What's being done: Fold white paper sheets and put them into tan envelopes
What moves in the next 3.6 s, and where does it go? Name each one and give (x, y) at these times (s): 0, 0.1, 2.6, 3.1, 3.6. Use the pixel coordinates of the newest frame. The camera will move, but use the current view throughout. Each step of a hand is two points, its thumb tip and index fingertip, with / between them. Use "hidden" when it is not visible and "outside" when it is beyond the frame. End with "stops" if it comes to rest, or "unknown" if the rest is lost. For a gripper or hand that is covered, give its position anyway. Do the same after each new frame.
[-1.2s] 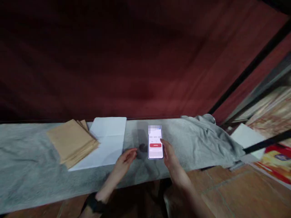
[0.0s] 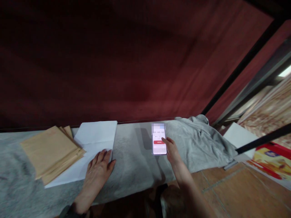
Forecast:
smartphone with lit screen: (159, 139) (159, 140) hidden hidden (180, 142)
white paper sheet: (92, 147) (92, 147) (92, 147) (93, 147) (98, 148)
left hand: (111, 160)/(109, 151) (111, 161)/(109, 152) (105, 163)/(108, 150) (101, 158)/(100, 161) (109, 158)/(109, 159)

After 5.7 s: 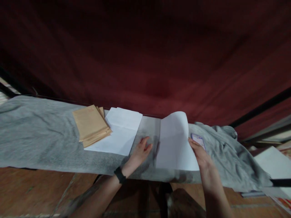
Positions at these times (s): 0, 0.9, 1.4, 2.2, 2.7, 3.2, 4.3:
white paper sheet: (175, 140) (162, 144) (158, 143) stops
left hand: (151, 144)/(151, 138) (150, 146)/(145, 137) (142, 147)/(143, 139) (149, 151)/(145, 140) (154, 153)/(154, 141) (151, 151)/(150, 140) (151, 151)/(150, 140)
right hand: (188, 141)/(186, 141) (179, 142)/(177, 144) (173, 144)/(173, 143) (165, 149)/(169, 140) (164, 146)/(167, 137) (160, 145)/(163, 136) (163, 144)/(166, 136)

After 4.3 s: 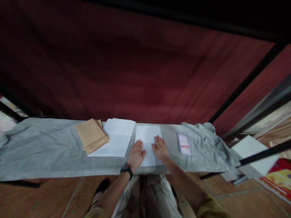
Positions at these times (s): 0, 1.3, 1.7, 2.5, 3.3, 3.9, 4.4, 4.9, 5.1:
left hand: (144, 151)/(143, 142) (149, 158)/(144, 149) (149, 159)/(147, 149) (150, 160)/(149, 151) (152, 154)/(150, 147) (147, 150)/(145, 142) (145, 148)/(140, 141) (151, 139)/(147, 134) (146, 140)/(141, 135)
right hand: (153, 145)/(155, 138) (162, 157)/(162, 148) (162, 158)/(162, 148) (156, 158)/(156, 149) (159, 159)/(159, 150) (152, 150)/(152, 143) (159, 150)/(162, 142) stops

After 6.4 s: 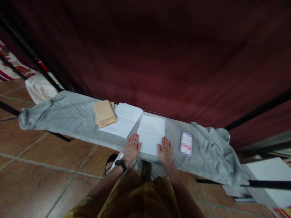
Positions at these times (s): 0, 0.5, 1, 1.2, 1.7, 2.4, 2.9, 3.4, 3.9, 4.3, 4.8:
white paper sheet: (151, 133) (151, 133) (151, 133) (151, 133) (151, 133) (151, 133) (151, 133) (151, 133) (151, 133) (150, 138) (151, 140)
left hand: (140, 144)/(139, 136) (148, 146)/(147, 137) (148, 138)/(147, 130) (151, 130)/(152, 123) (150, 123)/(149, 118) (145, 137)/(144, 129) (143, 147)/(142, 138) (140, 154)/(142, 145) (136, 151)/(142, 146) (134, 155)/(143, 150) (134, 151)/(135, 141)
right hand: (160, 145)/(163, 138) (152, 147)/(155, 140) (155, 139)/(158, 133) (153, 129)/(154, 124) (156, 123)/(157, 119) (157, 134)/(160, 128) (160, 148)/(163, 141) (161, 151)/(165, 143) (162, 151)/(164, 144) (169, 160)/(165, 148) (167, 157)/(162, 152)

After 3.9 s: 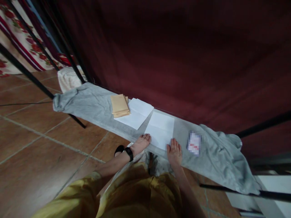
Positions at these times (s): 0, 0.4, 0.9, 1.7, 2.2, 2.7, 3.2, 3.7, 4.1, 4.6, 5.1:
left hand: (145, 142)/(151, 139) (144, 145)/(152, 142) (144, 141)/(146, 133) (148, 134)/(147, 134) (147, 133)/(147, 127) (148, 134)/(151, 131) (158, 138)/(162, 131) (155, 131)/(154, 125) (164, 131)/(163, 126) (158, 130)/(159, 124) (158, 131)/(158, 124)
right hand: (169, 146)/(172, 140) (176, 155)/(172, 144) (174, 152)/(169, 147) (174, 144)/(171, 145) (174, 143)/(173, 139) (173, 144)/(172, 140) (160, 132)/(160, 129) (166, 136)/(170, 131) (168, 136)/(171, 131) (161, 131)/(163, 127) (166, 135)/(170, 129)

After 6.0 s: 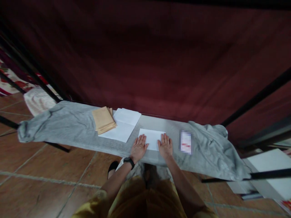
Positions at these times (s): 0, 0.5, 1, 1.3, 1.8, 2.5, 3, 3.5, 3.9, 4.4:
left hand: (147, 144)/(146, 137) (146, 145)/(143, 137) (145, 145)/(142, 138) (155, 151)/(154, 143) (146, 148)/(143, 141) (148, 144)/(146, 137) (148, 144)/(147, 136) (148, 144)/(147, 136) (148, 149)/(148, 142) (150, 149)/(154, 145)
right hand: (159, 141)/(162, 135) (153, 146)/(155, 139) (160, 150)/(163, 142) (159, 150)/(163, 142) (161, 149)/(164, 142) (153, 139)/(154, 133) (159, 139)/(163, 133) (162, 150)/(163, 142) stops

